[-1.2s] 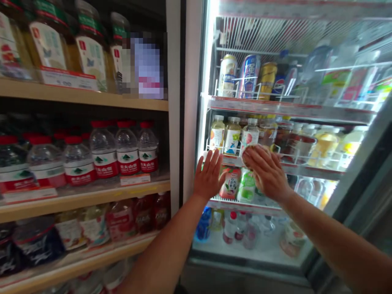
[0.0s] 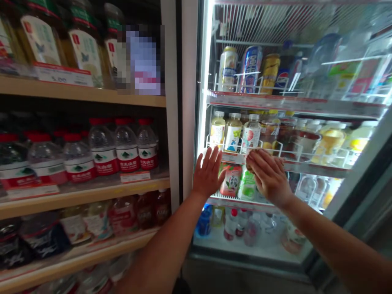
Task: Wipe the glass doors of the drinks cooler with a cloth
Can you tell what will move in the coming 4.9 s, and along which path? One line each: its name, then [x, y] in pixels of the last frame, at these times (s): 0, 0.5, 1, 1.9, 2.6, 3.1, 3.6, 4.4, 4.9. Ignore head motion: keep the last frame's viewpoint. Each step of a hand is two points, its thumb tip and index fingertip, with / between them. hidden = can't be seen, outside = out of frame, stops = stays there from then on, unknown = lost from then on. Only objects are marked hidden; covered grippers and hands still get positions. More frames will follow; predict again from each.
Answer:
crumpled pinkish-beige cloth: [254, 158] [256, 152] [255, 155] [245, 157] [239, 157] [245, 149] [244, 155] [238, 160] [259, 159]
right hand: [254, 173]/[247, 160] [262, 160]/[255, 147] [257, 169]/[253, 156] [250, 167]/[242, 155] [248, 164]/[240, 151] [248, 164]/[243, 150] [248, 167]/[244, 153] [246, 167]/[239, 155] [262, 169]/[258, 157]

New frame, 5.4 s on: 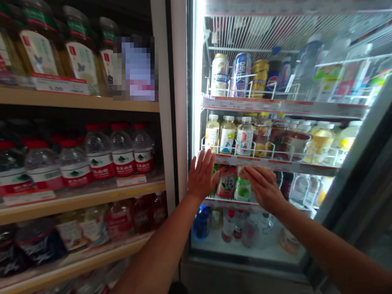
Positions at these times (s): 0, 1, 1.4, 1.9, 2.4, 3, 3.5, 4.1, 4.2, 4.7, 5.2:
crumpled pinkish-beige cloth: [247, 173] [225, 178] [220, 161] [214, 161] [239, 163] [253, 153] [232, 142] [260, 168] [267, 174] [253, 166] [232, 173]
left hand: [218, 171]/[214, 155] [226, 192]/[228, 183] [221, 176]/[230, 167] [222, 175]/[229, 162] [240, 172]/[254, 160] [257, 167]/[269, 152] [242, 158]/[252, 141] [262, 176]/[274, 168] [265, 179]/[278, 172] [256, 177]/[268, 169] [233, 186]/[242, 176]
right hand: [252, 183]/[245, 172] [265, 182]/[270, 168] [268, 183]/[272, 170] [269, 183]/[271, 170] [269, 183]/[272, 170] [271, 184]/[273, 172] [277, 181]/[288, 169] stops

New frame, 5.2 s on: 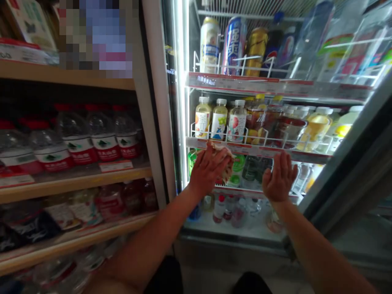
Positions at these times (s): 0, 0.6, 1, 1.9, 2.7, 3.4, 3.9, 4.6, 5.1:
crumpled pinkish-beige cloth: [219, 160] [211, 193] [225, 193] [222, 199] [214, 198] [206, 186] [210, 190] [204, 172] [224, 173]
left hand: [220, 174]/[228, 163] [208, 198]/[218, 189] [226, 201]/[234, 192] [225, 203]/[233, 193] [215, 202]/[224, 192] [205, 196]/[213, 187] [207, 195]/[215, 184] [205, 181]/[213, 170] [218, 160]/[232, 157]
right hand: [266, 170]/[277, 156] [265, 172]/[277, 156] [266, 172]/[276, 157] [266, 173]/[276, 157] [266, 174]/[277, 159] [266, 173]/[277, 159] [266, 173]/[276, 158] [265, 171]/[275, 158] [223, 184]/[222, 165]

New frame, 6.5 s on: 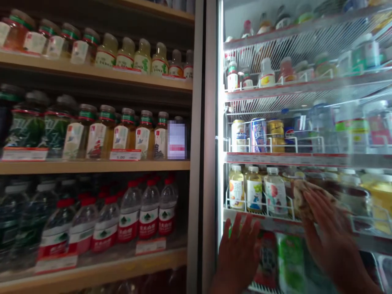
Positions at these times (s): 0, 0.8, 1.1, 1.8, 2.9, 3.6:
crumpled pinkish-beige cloth: [312, 202] outside outside outside [321, 224] [300, 221]
left hand: [258, 245]/[258, 224] [257, 237]/[261, 220] [259, 238]/[260, 219] [260, 239]/[261, 219] [262, 242]/[262, 221] [262, 246]/[262, 222]
right hand: [301, 223]/[306, 203] outside outside outside [316, 241]/[310, 219] [294, 241]/[281, 220]

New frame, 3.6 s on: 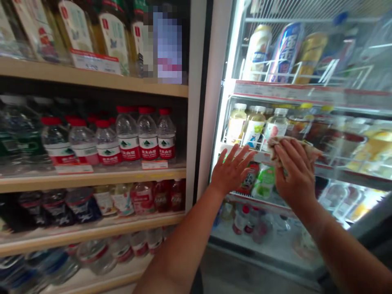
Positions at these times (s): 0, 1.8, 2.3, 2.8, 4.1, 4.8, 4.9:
crumpled pinkish-beige cloth: [291, 153] [342, 171] [367, 165] outside [262, 156] [256, 188] [259, 192]
left hand: [246, 170]/[253, 154] [245, 169]/[252, 153] [245, 169]/[252, 153] [245, 169]/[252, 153] [241, 167]/[246, 151] stops
right hand: [277, 167]/[274, 151] [327, 178]/[345, 163] unknown

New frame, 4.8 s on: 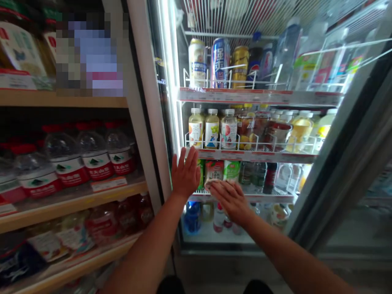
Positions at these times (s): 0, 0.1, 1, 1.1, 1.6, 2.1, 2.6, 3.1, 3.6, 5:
crumpled pinkish-beige cloth: [216, 186] [217, 189] [304, 171] [311, 168] [309, 156] [241, 139] [221, 146] [212, 142] [207, 169] [252, 163]
left hand: [198, 168]/[197, 153] [198, 168]/[197, 153] [197, 167]/[197, 152] [198, 167]/[197, 152] [198, 167]/[197, 152] [193, 168]/[194, 154] [192, 169]/[194, 155] [192, 169]/[194, 155] [210, 183]/[212, 166] [248, 173]/[261, 161]
right hand: [221, 196]/[209, 189] [224, 195]/[212, 187] [296, 179]/[306, 166] [304, 176]/[316, 163] [301, 160]/[314, 146] [243, 153]/[239, 139] [226, 156]/[219, 142] [217, 158]/[210, 144] [214, 179]/[208, 162] [263, 176]/[265, 162]

